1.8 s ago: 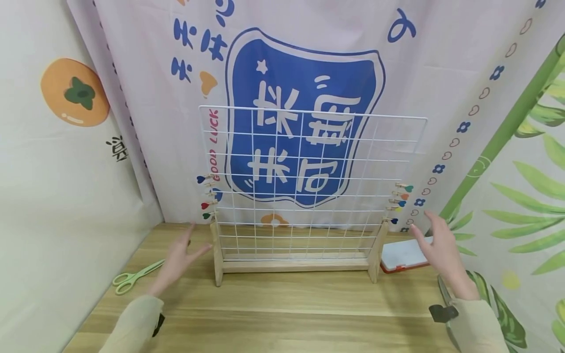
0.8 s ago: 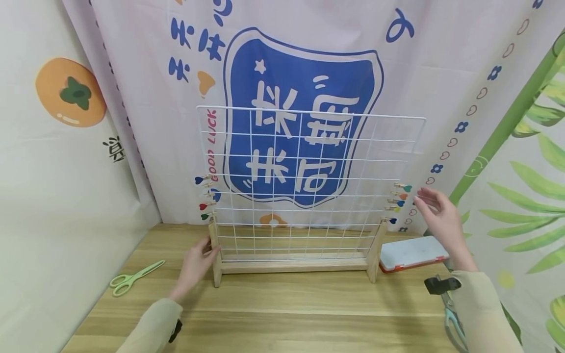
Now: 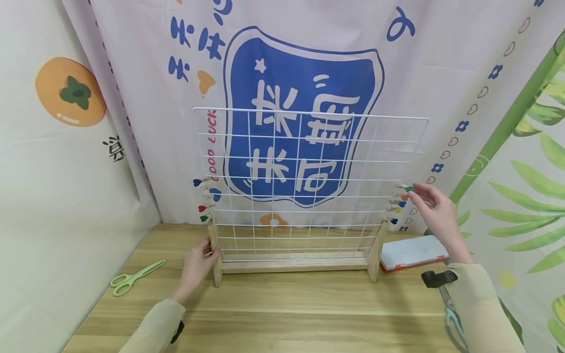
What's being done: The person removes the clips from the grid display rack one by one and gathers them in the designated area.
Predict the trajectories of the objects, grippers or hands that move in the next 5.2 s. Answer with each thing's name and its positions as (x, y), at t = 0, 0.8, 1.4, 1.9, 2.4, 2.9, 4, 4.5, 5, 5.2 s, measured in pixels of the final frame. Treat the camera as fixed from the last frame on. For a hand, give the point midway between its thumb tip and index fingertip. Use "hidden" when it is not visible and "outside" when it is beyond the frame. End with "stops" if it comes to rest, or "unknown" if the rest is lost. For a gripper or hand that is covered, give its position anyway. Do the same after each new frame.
teal heart wooden clip: (405, 187) (405, 188) (406, 189) (409, 188) (422, 195) (412, 223) (349, 283) (342, 292) (341, 297) (340, 298)
right hand: (403, 189) (404, 189) (403, 189) (409, 188) (421, 198) (411, 226) (344, 282) (337, 290) (337, 295) (337, 296)

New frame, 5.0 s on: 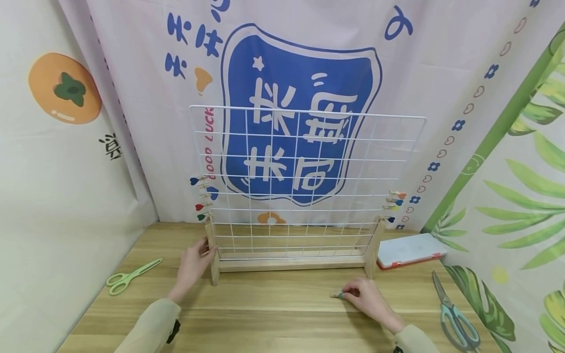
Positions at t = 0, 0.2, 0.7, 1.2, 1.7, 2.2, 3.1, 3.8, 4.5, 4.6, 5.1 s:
orange heart wooden clip: (398, 195) (398, 195) (398, 195) (398, 195) (399, 195) (398, 195) (411, 209) (379, 264) (359, 291) (359, 292) (357, 295)
right hand: (334, 293) (335, 294) (340, 284) (387, 219) (399, 196) (395, 195) (407, 211) (376, 263) (355, 288) (354, 289) (352, 293)

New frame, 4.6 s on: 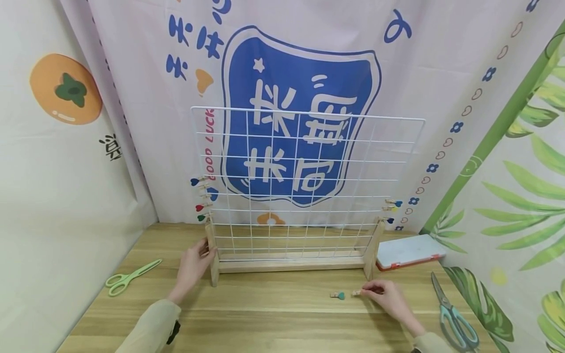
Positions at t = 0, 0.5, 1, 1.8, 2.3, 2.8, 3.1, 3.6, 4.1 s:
blue heart wooden clip: (395, 203) (395, 203) (395, 203) (395, 203) (394, 202) (394, 203) (401, 204) (391, 240) (382, 283)
right hand: (354, 289) (351, 293) (362, 273) (395, 204) (392, 205) (393, 204) (399, 206) (389, 242) (377, 282)

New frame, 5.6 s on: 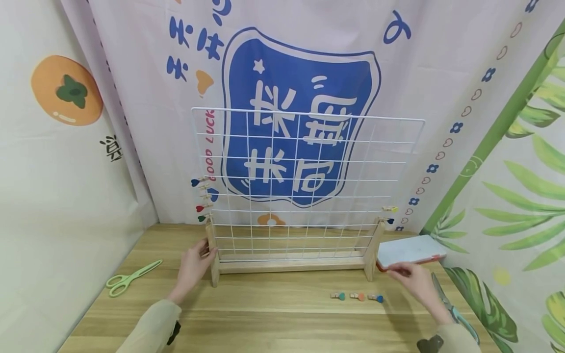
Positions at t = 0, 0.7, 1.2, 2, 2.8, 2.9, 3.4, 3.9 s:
yellow heart wooden clip: (390, 209) (391, 209) (391, 210) (392, 211) (395, 222) (394, 228) (365, 276) (345, 308)
right hand: (380, 269) (391, 211) (389, 212) (390, 212) (396, 222) (394, 229) (363, 274) (340, 303)

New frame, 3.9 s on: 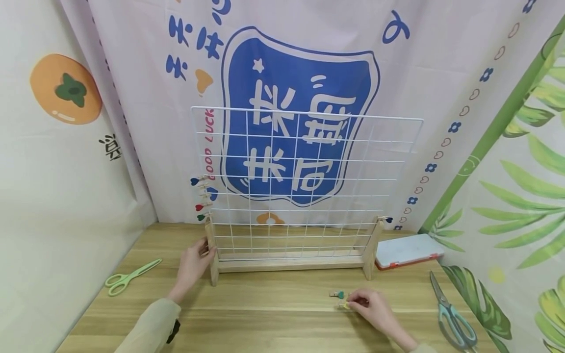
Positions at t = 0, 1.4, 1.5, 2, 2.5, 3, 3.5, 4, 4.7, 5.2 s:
navy heart wooden clip: (386, 220) (386, 220) (386, 220) (386, 219) (386, 220) (394, 224) (381, 265) (364, 305) (360, 312) (361, 312)
right hand: (339, 301) (383, 237) (387, 229) (382, 220) (383, 221) (392, 224) (379, 264) (359, 301) (356, 309) (358, 304)

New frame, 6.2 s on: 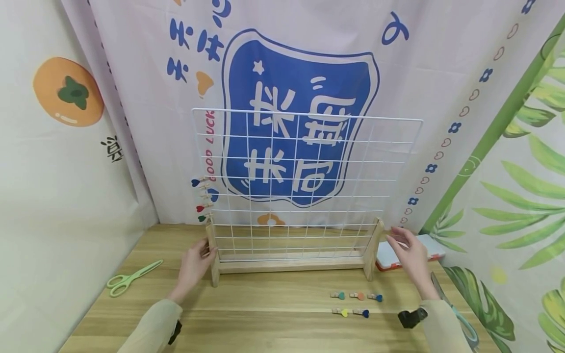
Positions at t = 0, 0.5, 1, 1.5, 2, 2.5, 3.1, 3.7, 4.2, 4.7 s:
dark blue heart wooden clip: (200, 181) (200, 181) (200, 181) (200, 181) (200, 181) (200, 181) (199, 180) (194, 180) (175, 209) (205, 264)
left hand: (207, 244) (207, 244) (208, 244) (205, 239) (170, 216) (179, 180) (189, 180) (182, 180) (163, 211) (194, 264)
right hand: (381, 232) (371, 225) stops

